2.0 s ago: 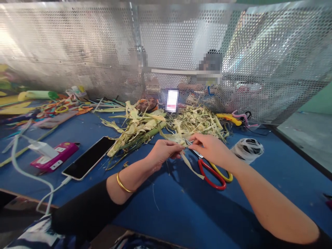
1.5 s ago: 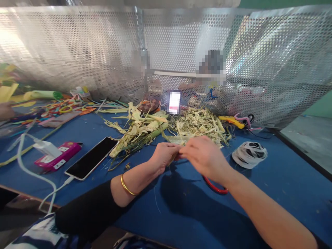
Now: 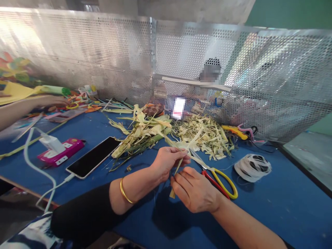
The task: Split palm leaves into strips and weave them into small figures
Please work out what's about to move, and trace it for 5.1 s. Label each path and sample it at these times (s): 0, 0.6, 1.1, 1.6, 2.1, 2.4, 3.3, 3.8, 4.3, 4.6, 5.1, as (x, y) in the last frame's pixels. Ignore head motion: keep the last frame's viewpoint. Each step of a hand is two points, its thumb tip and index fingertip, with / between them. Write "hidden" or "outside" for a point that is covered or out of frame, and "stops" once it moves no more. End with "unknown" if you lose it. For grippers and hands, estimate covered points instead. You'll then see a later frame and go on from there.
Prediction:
partly woven pale palm leaf strips: (186, 152) (187, 151) (188, 151) (190, 162) (192, 170) (193, 168) (185, 152) (182, 150) (186, 149) (186, 151) (190, 154)
left hand: (187, 153)/(188, 154) (186, 149)/(184, 153) (187, 147)/(187, 155) (195, 161)/(190, 166) (195, 174)/(196, 179) (196, 165)/(194, 171) (189, 151)/(187, 150) (184, 147)/(184, 147) (188, 147)/(187, 150) (189, 151)/(187, 151) (194, 154)/(191, 154)
right hand: (175, 187)/(171, 183) (190, 157)/(194, 164) (193, 149)/(195, 157) (191, 152)/(202, 164) (187, 156)/(189, 162) (194, 151)/(192, 156) (184, 162)/(181, 167) (182, 162)/(182, 170) (191, 154)/(191, 158) (191, 155)/(189, 165) (192, 152)/(189, 157)

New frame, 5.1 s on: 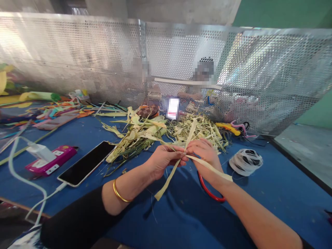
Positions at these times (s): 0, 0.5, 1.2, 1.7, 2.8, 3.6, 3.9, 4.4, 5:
partly woven pale palm leaf strips: (185, 154) (180, 149) (183, 152) (190, 149) (179, 158) (176, 154) (171, 151) (174, 152) (181, 153)
left hand: (189, 153)/(186, 153) (182, 148)/(182, 150) (184, 147)/(187, 153) (165, 136)/(156, 127) (183, 153)/(184, 160) (179, 153)/(183, 156) (173, 145)/(178, 146) (179, 149)/(182, 151) (184, 147)/(187, 158)
right hand: (186, 151)/(184, 156) (187, 151)/(184, 148) (184, 152)/(182, 154) (191, 148)/(190, 150) (213, 138)/(214, 143) (184, 161)/(181, 163) (180, 165)/(175, 162) (173, 171)/(168, 170) (185, 151)/(186, 158)

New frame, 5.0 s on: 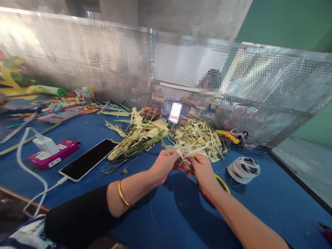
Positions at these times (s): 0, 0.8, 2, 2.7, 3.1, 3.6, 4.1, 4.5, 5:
partly woven pale palm leaf strips: (182, 156) (184, 155) (189, 158) (185, 157) (186, 156) (185, 157) (186, 157) (187, 161) (190, 171)
left hand: (186, 151)/(188, 161) (188, 155)/(186, 159) (192, 166)/(190, 162) (185, 156)/(180, 152) (187, 161)/(181, 157) (185, 158)/(178, 153) (190, 162)/(185, 162) (188, 166)/(189, 167) (188, 175)/(191, 179)
right hand: (187, 154)/(187, 162) (185, 154)/(185, 160) (191, 153)/(195, 162) (190, 161)/(186, 159) (196, 146)/(194, 151) (190, 156)/(193, 163) (188, 158)/(192, 165) (188, 159)/(187, 156) (189, 158)/(189, 164)

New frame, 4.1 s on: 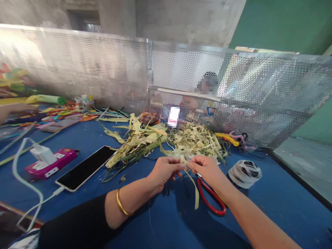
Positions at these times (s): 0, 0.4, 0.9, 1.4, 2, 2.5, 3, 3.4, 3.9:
partly woven pale palm leaf strips: (185, 163) (186, 166) (189, 177) (192, 183) (191, 178) (186, 165) (180, 160) stops
left hand: (188, 167)/(184, 168) (187, 171)/(188, 173) (187, 181)/(190, 185) (193, 192)/(191, 195) (195, 185)/(191, 186) (188, 170)/(184, 176) (186, 164)/(182, 167) (183, 163)/(180, 166) (185, 166)/(182, 169)
right hand: (187, 163)/(191, 171) (187, 164)/(186, 162) (187, 163)/(188, 170) (194, 150)/(192, 158) (192, 152)/(190, 159) (189, 164)/(193, 173) (173, 181)/(169, 178) (176, 180)/(168, 170) (178, 179)/(172, 174)

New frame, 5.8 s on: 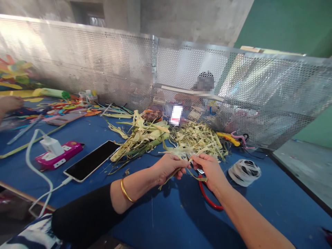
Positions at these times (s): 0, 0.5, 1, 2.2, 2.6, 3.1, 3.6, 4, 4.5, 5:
partly woven pale palm leaf strips: (188, 163) (194, 164) (185, 160) (188, 164) (184, 154) (183, 155) (183, 152) (184, 152) (184, 153) (187, 157)
left hand: (193, 163)/(191, 169) (196, 165)/(193, 172) (193, 168)/(187, 172) (194, 167)/(187, 172) (185, 148)/(189, 155) (188, 154)/(186, 155) (184, 146)/(187, 153) (188, 153)/(183, 158) (187, 153)/(186, 156) (190, 157)/(189, 160)
right hand: (190, 156)/(195, 165) (198, 156)/(198, 167) (182, 153)/(183, 159) (191, 153)/(189, 160) (199, 152)/(196, 161) (181, 163)/(182, 173) (186, 160)/(186, 163) (188, 161)/(189, 173) (185, 160)/(184, 171) (194, 151)/(195, 161)

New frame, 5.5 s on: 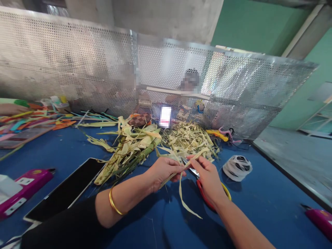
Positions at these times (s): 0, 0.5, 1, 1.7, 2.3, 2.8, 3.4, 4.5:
partly woven pale palm leaf strips: (185, 166) (181, 164) (183, 163) (181, 165) (178, 161) (175, 160) (185, 171) (180, 161)
left hand: (189, 167)/(185, 173) (183, 160)/(185, 166) (185, 163)/(185, 166) (186, 167)/(184, 170) (179, 162)/(180, 164) (179, 160)/(178, 162) (189, 173)/(188, 177) (182, 161)/(183, 164)
right hand: (189, 159)/(186, 160) (181, 167)/(182, 173) (187, 165)/(184, 158) (190, 162)/(189, 165) (195, 158)/(196, 165) (212, 152)/(210, 154) (188, 162)/(190, 170) (186, 161)/(184, 168)

